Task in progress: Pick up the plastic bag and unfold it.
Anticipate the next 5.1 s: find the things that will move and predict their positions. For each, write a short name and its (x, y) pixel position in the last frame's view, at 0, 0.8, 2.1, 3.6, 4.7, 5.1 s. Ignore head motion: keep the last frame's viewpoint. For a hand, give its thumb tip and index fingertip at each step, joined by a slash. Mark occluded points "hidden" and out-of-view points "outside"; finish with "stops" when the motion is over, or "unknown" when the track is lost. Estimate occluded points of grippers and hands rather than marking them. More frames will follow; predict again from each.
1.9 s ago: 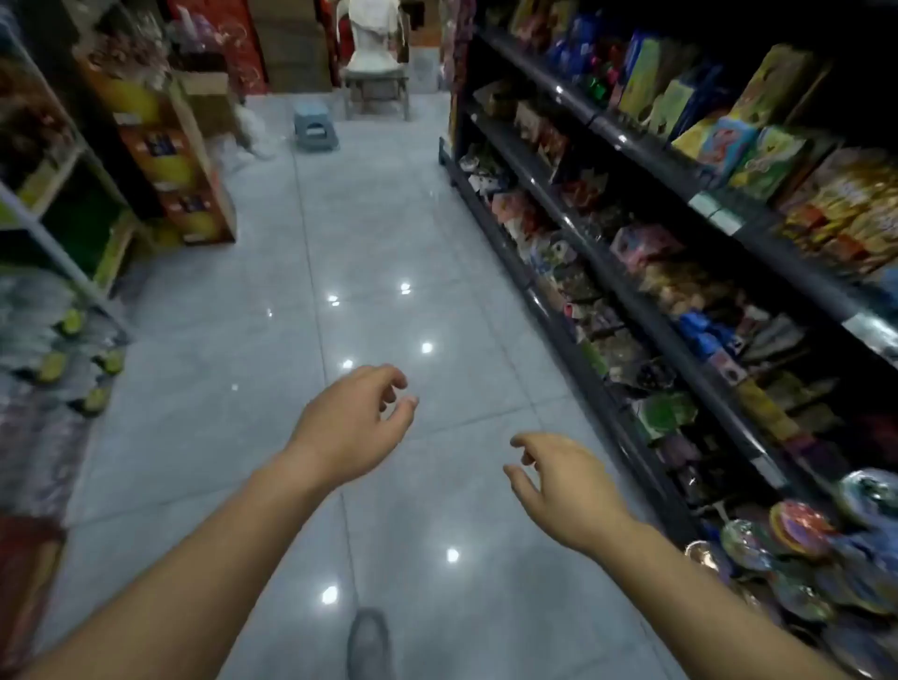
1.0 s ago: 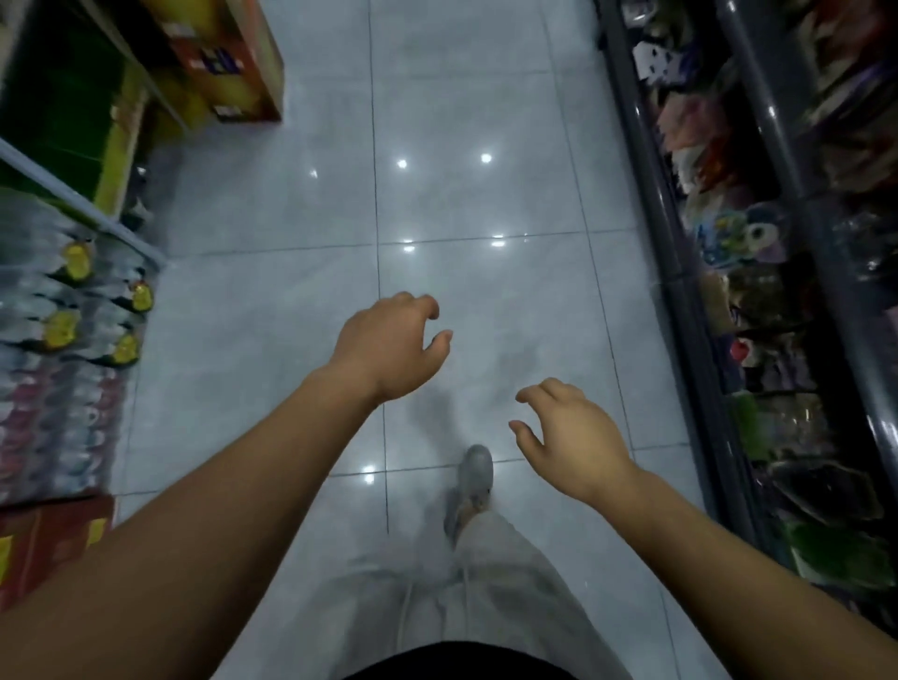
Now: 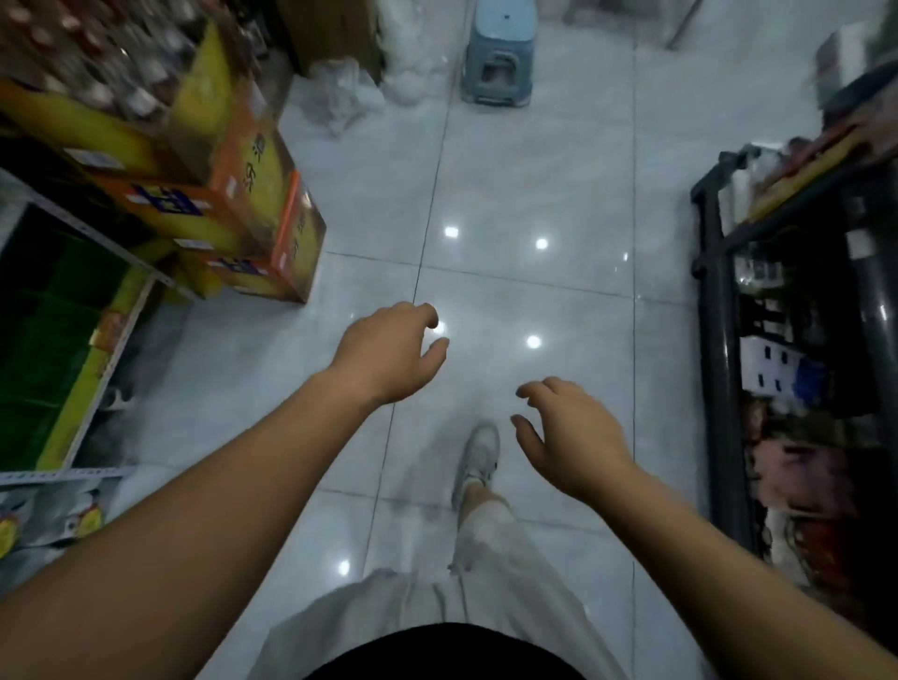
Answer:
left hand: (444, 338)/(433, 320) outside outside outside outside outside
right hand: (514, 415)/(518, 388) outside outside outside outside outside

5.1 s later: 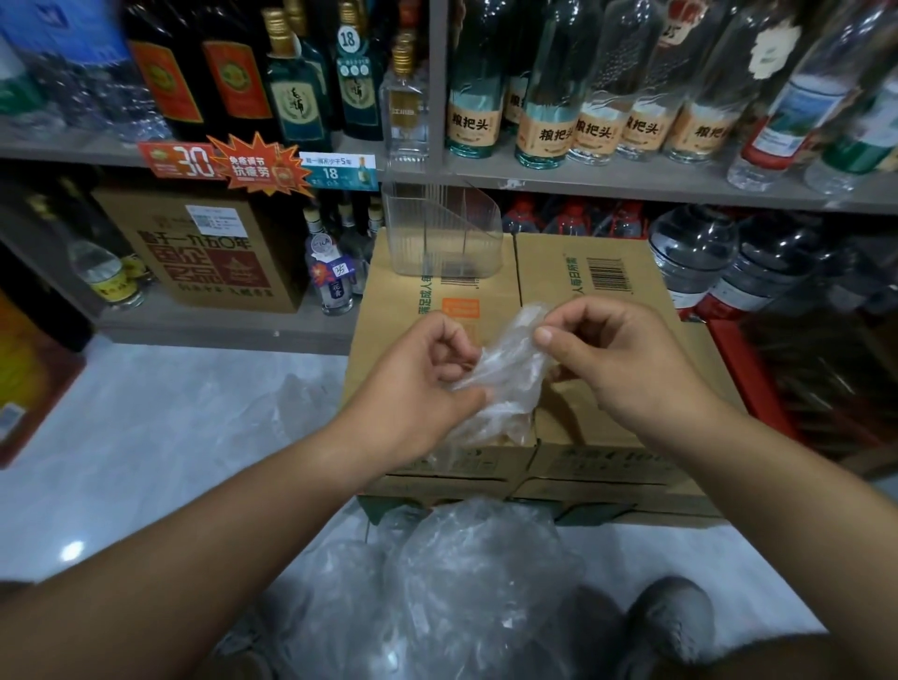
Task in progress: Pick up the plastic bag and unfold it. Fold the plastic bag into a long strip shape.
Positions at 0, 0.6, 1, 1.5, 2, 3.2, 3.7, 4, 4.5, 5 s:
translucent plastic bag: (502, 381) (495, 416) (513, 377) (501, 354) (465, 327) (458, 348) (460, 355) (468, 350) (478, 341) (489, 339)
left hand: (491, 401)/(473, 360) (536, 387)/(505, 374) (479, 323)/(474, 327) (451, 355)/(448, 362) (423, 335)/(413, 343) (415, 373)/(373, 345) (408, 303)/(396, 284) (405, 298)/(409, 293) (390, 295)/(394, 299) (415, 352)/(416, 346)
right hand: (535, 334)/(533, 339) (527, 333)/(526, 334) (548, 301)/(547, 300) (569, 272)/(571, 271) (493, 396)/(488, 384) (588, 375)/(604, 368) (517, 291)/(526, 299) (558, 278)/(561, 285) (591, 284)/(590, 288) (616, 366)/(633, 383)

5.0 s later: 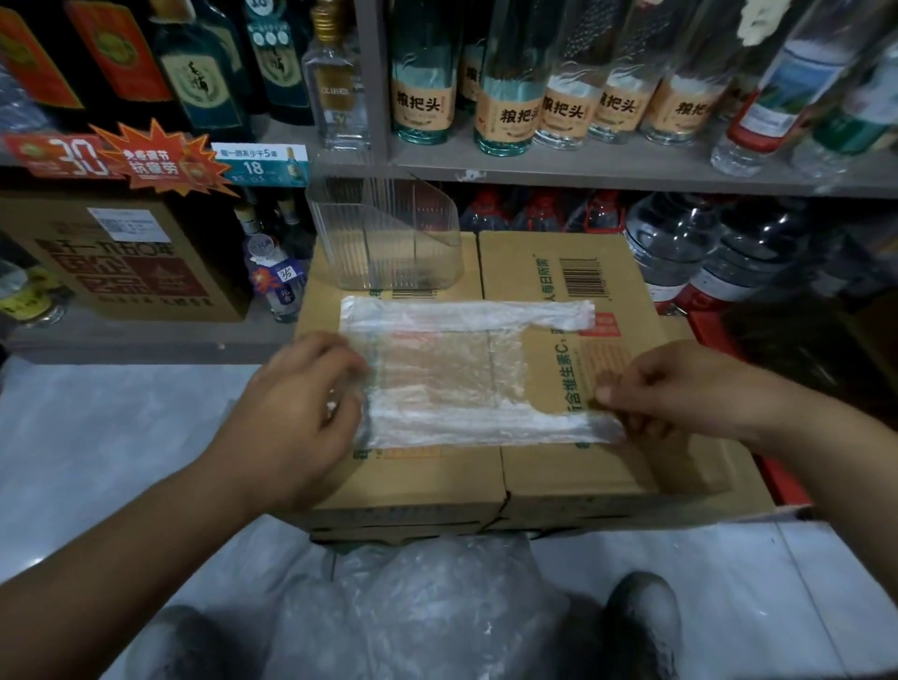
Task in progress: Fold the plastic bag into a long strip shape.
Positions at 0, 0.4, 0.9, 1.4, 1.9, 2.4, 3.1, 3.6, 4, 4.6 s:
translucent plastic bag: (446, 372) (448, 379) (434, 386) (428, 380) (431, 379) (408, 355) (415, 367) (439, 386) (434, 389) (445, 391)
left hand: (356, 396)/(361, 381) (349, 436)/(366, 385) (359, 449)/(385, 445) (391, 458)/(394, 444) (395, 452)/(392, 421) (388, 378)/(363, 345) (356, 349)/(331, 318) (405, 400)/(406, 351) (405, 410)/(397, 338) (400, 407)/(401, 345)
right hand: (596, 397)/(615, 415) (605, 440)/(625, 442) (492, 484)/(489, 462) (482, 450)/(482, 448) (481, 441)/(478, 440) (469, 346)/(464, 351) (447, 332)/(440, 332) (469, 339)/(462, 336) (455, 428)/(443, 365) (486, 450)/(484, 422)

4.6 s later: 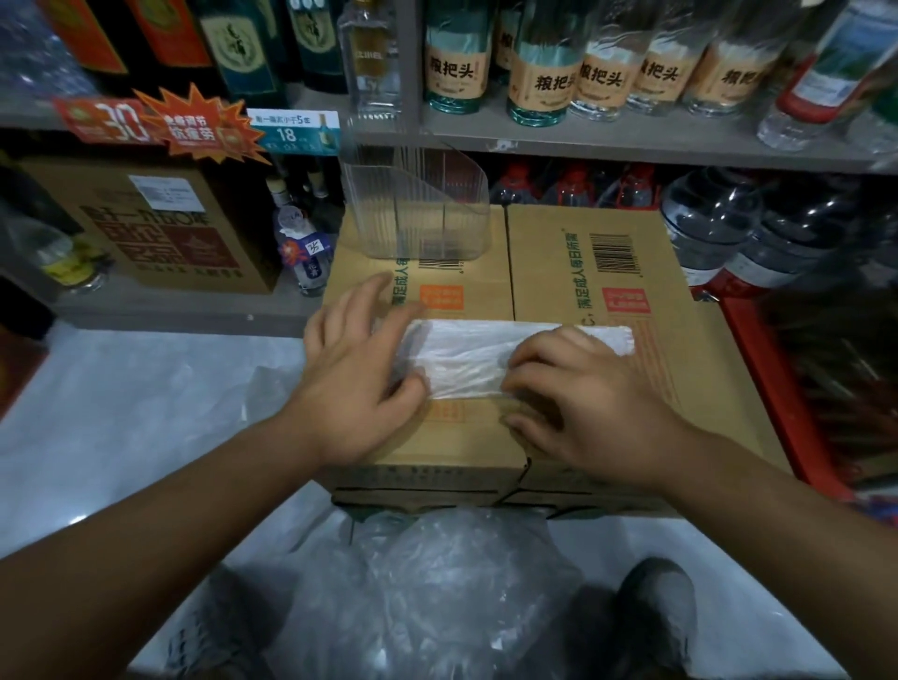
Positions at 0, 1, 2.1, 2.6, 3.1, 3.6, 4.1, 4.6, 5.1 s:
translucent plastic bag: (470, 358) (457, 340) (462, 356) (440, 403) (449, 368) (472, 376) (471, 353) (451, 351) (455, 349)
left hand: (425, 370)/(428, 311) (382, 330)/(385, 313) (427, 409)/(416, 326) (398, 470)/(403, 442) (445, 455)/(438, 367) (459, 411)/(447, 399) (451, 373)/(445, 350) (412, 348)/(413, 339) (458, 423)/(433, 346)
right hand: (509, 417)/(508, 391) (533, 318)/(537, 330) (489, 378)/(493, 328) (453, 461)/(453, 404) (460, 404)/(463, 416) (497, 316)/(498, 328) (494, 301)/(491, 307) (492, 304)/(488, 310) (483, 322)/(474, 294)

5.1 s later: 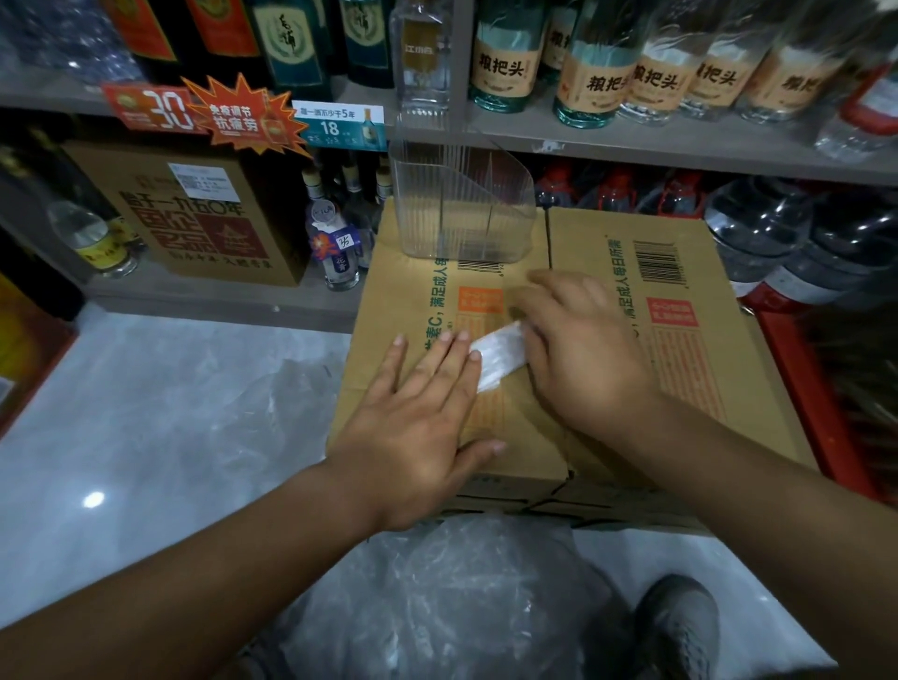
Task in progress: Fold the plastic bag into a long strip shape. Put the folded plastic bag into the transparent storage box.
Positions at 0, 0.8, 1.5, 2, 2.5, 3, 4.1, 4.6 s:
translucent plastic bag: (497, 355) (482, 428) (501, 400) (491, 418) (494, 443) (502, 378) (510, 227) (510, 231)
left hand: (503, 432)/(473, 350) (446, 488)/(470, 435) (487, 428)/(480, 409) (481, 470)/(494, 401) (479, 460)/(482, 439) (496, 418)/(498, 387) (451, 210)/(405, 183) (419, 248)/(385, 215)
right hand: (527, 329)/(517, 298) (497, 464)/(495, 389) (515, 389)/(523, 405) (521, 409)/(497, 402) (511, 474)/(499, 448) (528, 370)/(509, 365) (532, 215)/(502, 204) (535, 222)/(523, 193)

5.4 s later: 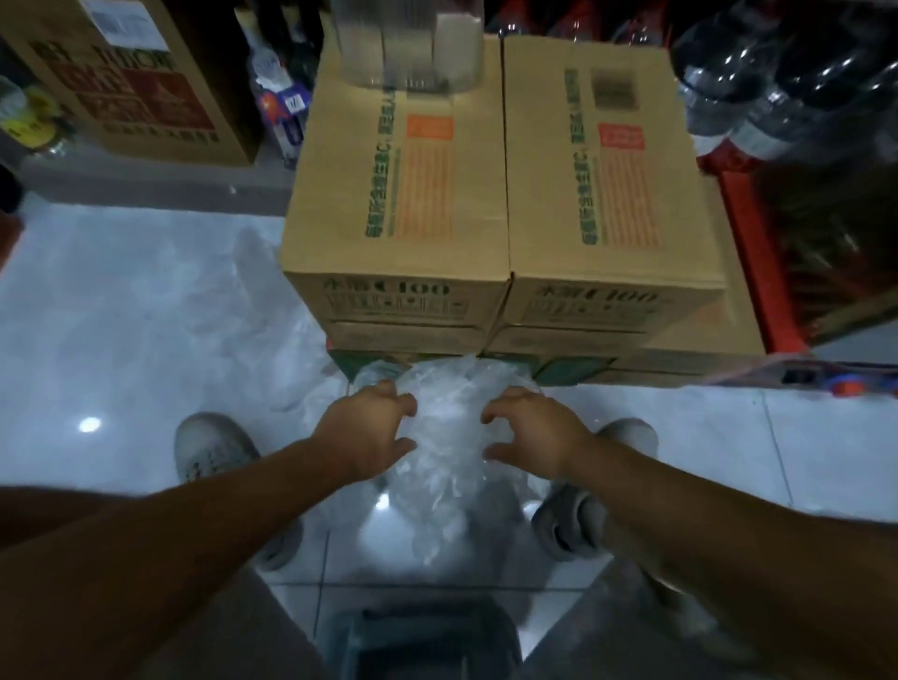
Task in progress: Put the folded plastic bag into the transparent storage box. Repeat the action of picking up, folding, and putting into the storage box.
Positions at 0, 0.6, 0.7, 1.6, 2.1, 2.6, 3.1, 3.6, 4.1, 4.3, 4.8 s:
translucent plastic bag: (449, 414) (466, 315) (473, 255) (483, 166) (475, 171) (457, 137) (430, 124) (436, 148) (445, 151) (448, 147) (436, 180)
left hand: (419, 434)/(414, 405) (393, 295)/(391, 249) (406, 203)/(374, 157) (407, 136)/(415, 115) (411, 129)/(420, 125) (394, 133)/(391, 137) (362, 136)/(353, 142) (334, 172)/(331, 178) (399, 74)/(385, 37) (379, 42)/(383, 52) (336, 95)/(337, 110)
right hand: (479, 448)/(480, 414) (508, 282)/(521, 289) (500, 207)/(521, 220) (552, 44)/(567, 68) (541, 36)/(560, 74) (547, 69)/(547, 82) (501, 242)/(516, 246) (566, 249)/(587, 234) (540, 196)/(550, 195) (571, 144)/(575, 140) (609, 125)/(604, 125)

